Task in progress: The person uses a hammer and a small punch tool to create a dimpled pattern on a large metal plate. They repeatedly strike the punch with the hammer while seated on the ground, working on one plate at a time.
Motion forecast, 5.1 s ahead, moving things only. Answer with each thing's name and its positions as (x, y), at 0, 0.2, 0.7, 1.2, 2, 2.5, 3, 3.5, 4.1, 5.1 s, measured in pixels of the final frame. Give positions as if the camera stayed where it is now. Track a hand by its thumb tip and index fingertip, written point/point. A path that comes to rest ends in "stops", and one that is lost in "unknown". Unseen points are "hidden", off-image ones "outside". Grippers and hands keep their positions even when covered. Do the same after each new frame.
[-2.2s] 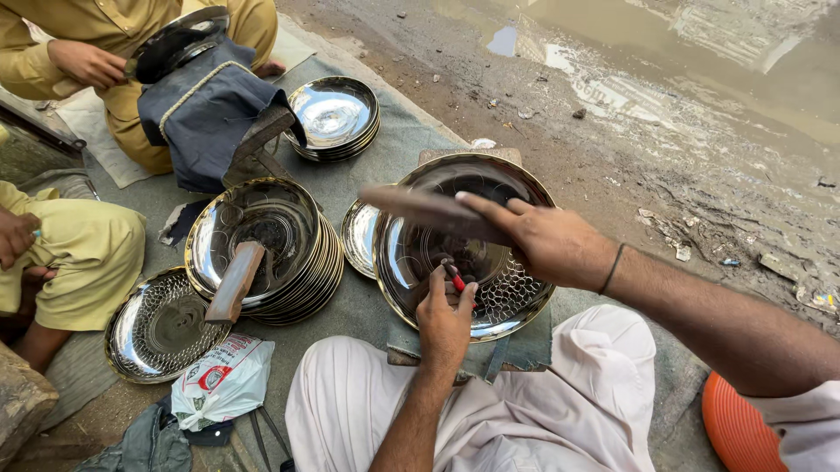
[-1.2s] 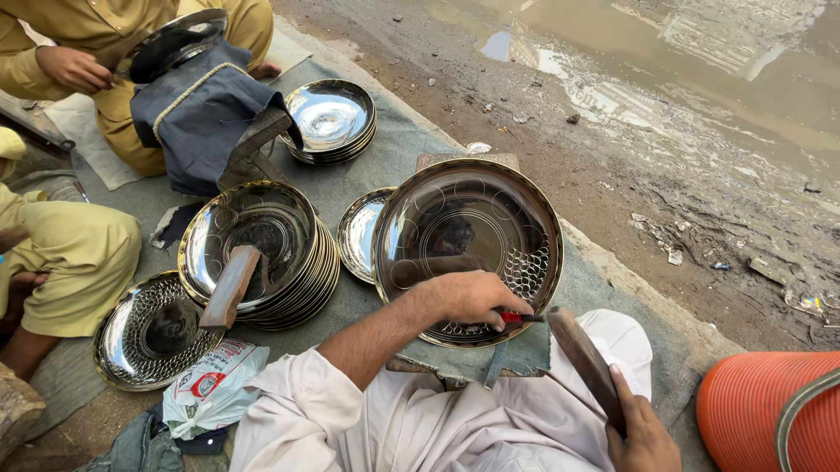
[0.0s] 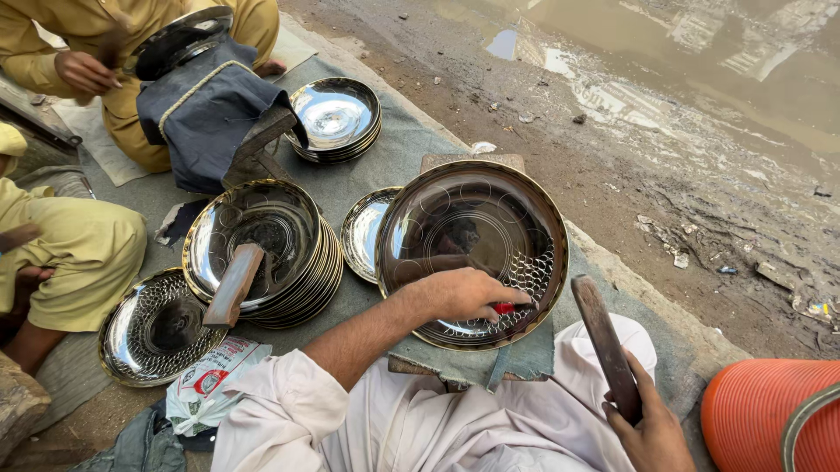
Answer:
long wooden mallet stick: (613, 364) (632, 368) (583, 274) (556, 239) (591, 337) (616, 341) (655, 357) (584, 263) (601, 356) (603, 334)
small red-handled punch: (509, 308) (508, 309) (483, 283) (438, 295) (490, 301) (487, 288) (478, 263) (472, 265) (506, 293) (496, 287)
left hand: (495, 327)/(530, 302) (493, 327)/(528, 306) (482, 305)/(487, 265) (453, 301)/(426, 275) (487, 316)/(507, 283) (485, 307)/(495, 270) (484, 281)/(480, 242) (480, 283)/(470, 245) (494, 312)/(523, 286) (492, 303)/(517, 274)
right hand: (603, 406)/(630, 355) (603, 414)/(637, 366) (592, 327)/(590, 263) (531, 242)/(472, 221) (598, 376)/(607, 313) (600, 388)/(634, 334) (602, 384)/(617, 361) (591, 296)/(584, 225) (604, 408)/(624, 346) (603, 384)/(629, 319)

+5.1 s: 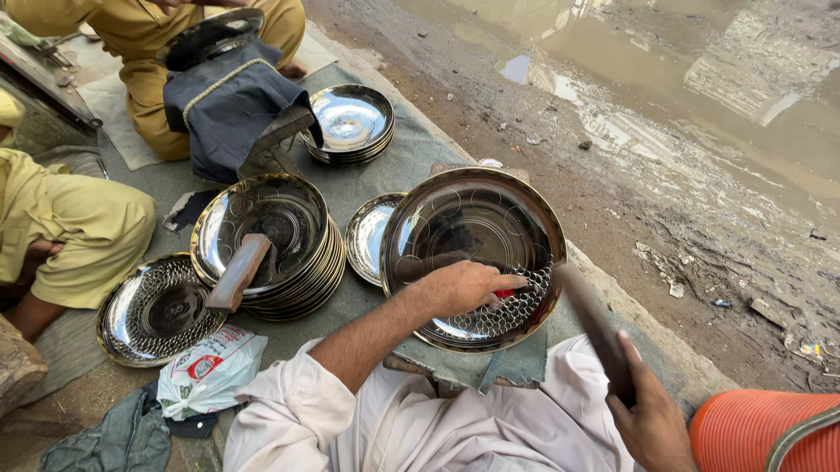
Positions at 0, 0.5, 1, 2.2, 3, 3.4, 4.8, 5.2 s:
long wooden mallet stick: (608, 347) (580, 268) (576, 262) (593, 332) (549, 237) (589, 269) (567, 257) (553, 244)
small red-handled punch: (507, 291) (466, 270) (469, 273) (493, 283) (441, 283) (476, 273) (453, 272) (435, 277)
left hand: (501, 306)/(527, 281) (476, 282)/(465, 249) (475, 288)/(466, 258) (487, 297)/(507, 266) (456, 291)/(437, 269) (478, 292)/(477, 252) (463, 288)/(454, 252) (451, 286)/(432, 264)
right hand: (604, 397)/(634, 334) (598, 287)/(556, 231) (586, 297)/(555, 226) (611, 376)/(612, 319) (548, 244)/(483, 219) (615, 320)/(600, 250) (585, 296)/(559, 229) (551, 249)/(494, 232)

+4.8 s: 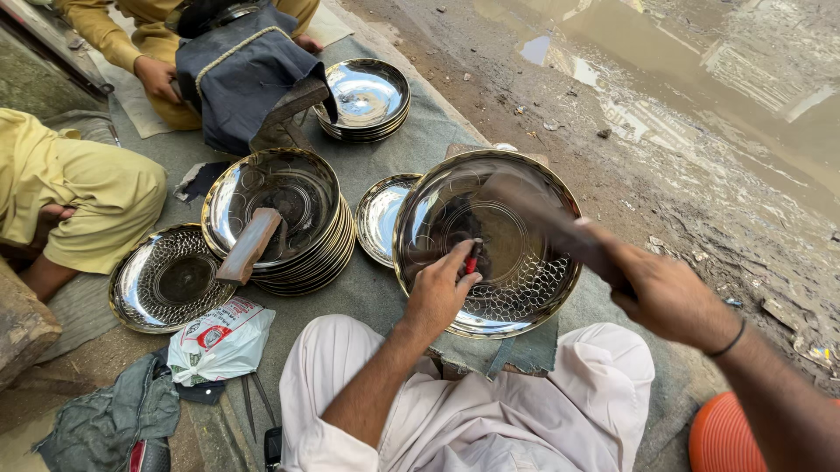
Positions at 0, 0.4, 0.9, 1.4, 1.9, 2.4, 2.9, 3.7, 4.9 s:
long wooden mallet stick: (591, 250) (579, 236) (607, 309) (607, 347) (621, 293) (577, 246) (637, 286) (567, 243) (594, 379)
small red-handled punch: (471, 260) (452, 264) (501, 280) (482, 261) (470, 261) (456, 268) (473, 260) (454, 270) (511, 312)
left hand: (480, 276)/(473, 240) (468, 274)/(450, 251) (495, 300)/(512, 266) (483, 281)/(486, 244) (479, 277)/(468, 247) (470, 275)/(454, 255) (476, 281)/(469, 242) (466, 283)/(449, 253) (493, 326)/(525, 309)
right hand: (606, 291)/(584, 221) (576, 241)/(517, 221) (612, 365)/(630, 294) (596, 397)/(633, 345) (620, 303)/(587, 250) (592, 258)/(537, 222) (622, 292)/(595, 245) (568, 258)/(528, 207) (594, 431)/(613, 371)

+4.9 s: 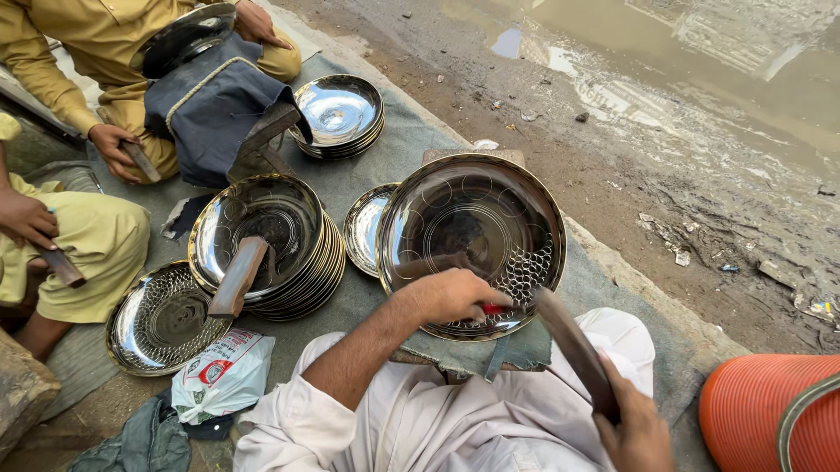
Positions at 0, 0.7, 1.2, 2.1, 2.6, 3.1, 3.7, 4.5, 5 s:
long wooden mallet stick: (588, 364) (596, 255) (594, 248) (612, 300) (603, 376) (605, 359) (596, 359) (606, 241) (605, 315)
small red-handled punch: (496, 308) (457, 272) (451, 279) (501, 282) (510, 302) (507, 298) (511, 305) (459, 274) (501, 284)
left hand: (480, 324)/(509, 304) (466, 285)/(451, 253) (465, 291)/(443, 263) (496, 304)/(509, 266) (501, 322)/(530, 296) (497, 318)/(525, 289) (499, 322)/(529, 297) (474, 288)/(457, 261) (492, 307)/(506, 268)
right hand: (594, 417)/(604, 355) (597, 261)/(542, 233) (585, 247)/(538, 221) (615, 353)/(625, 282) (604, 420)/(626, 367) (601, 411)/(630, 350) (611, 415)/(614, 348) (588, 241)/(540, 209) (629, 366)/(616, 297)

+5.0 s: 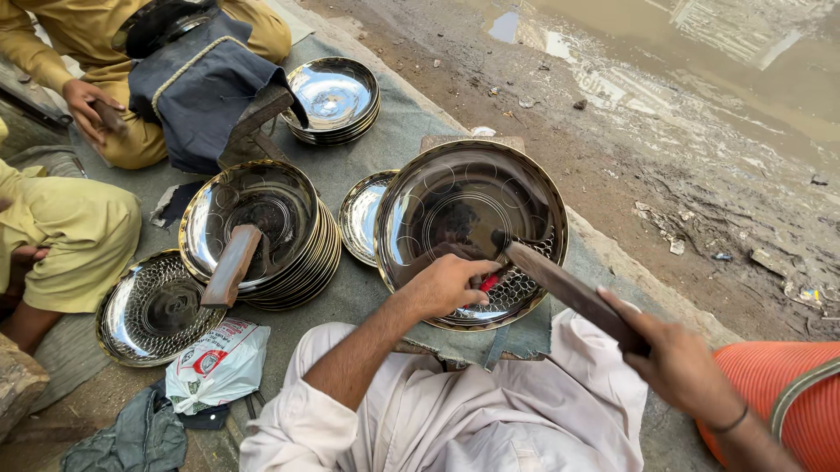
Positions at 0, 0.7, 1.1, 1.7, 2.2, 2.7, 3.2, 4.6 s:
long wooden mallet stick: (597, 309) (648, 369) (632, 350) (586, 335) (547, 205) (572, 233) (619, 334) (539, 189)
small red-handled punch: (493, 279) (520, 307) (510, 294) (500, 288) (454, 269) (475, 265) (511, 287) (451, 269)
left hand: (485, 303)/(499, 264) (501, 321)/(533, 302) (499, 314)/(526, 287) (495, 310)/(515, 276) (469, 283)/(453, 257) (481, 290)/(475, 252) (504, 309)/(527, 275) (467, 282)/(451, 260)
right hand: (621, 360)/(608, 291) (617, 410)/(661, 364) (607, 397)/(647, 350) (599, 379)/(619, 316) (587, 239)/(546, 186) (594, 279)/(562, 215) (614, 390)/(644, 331) (564, 221)/(514, 162)

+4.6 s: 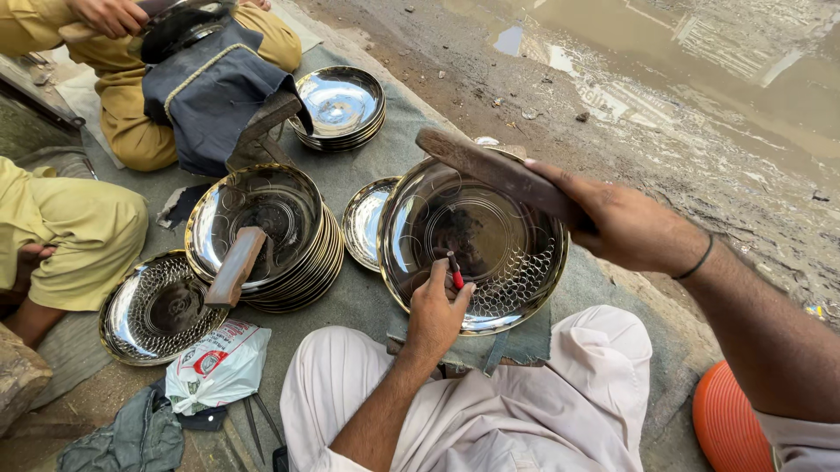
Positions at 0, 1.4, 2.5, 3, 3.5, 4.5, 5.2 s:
long wooden mallet stick: (545, 197) (595, 342) (523, 201) (634, 276) (638, 347) (556, 216) (589, 215)
small red-handled punch: (455, 274) (506, 285) (451, 271) (486, 268) (505, 282) (436, 276) (448, 271)
left hand: (471, 287)/(455, 266) (497, 300)/(520, 276) (467, 279)/(448, 258) (490, 289)/(484, 249) (492, 294)/(518, 272) (455, 280)/(433, 269) (464, 280)/(446, 261)
right hand: (569, 229)/(521, 170) (601, 374)/(630, 322) (563, 215)/(504, 186) (639, 295)/(596, 243) (604, 375)/(643, 326) (536, 226)/(478, 207) (566, 222)/(507, 212)

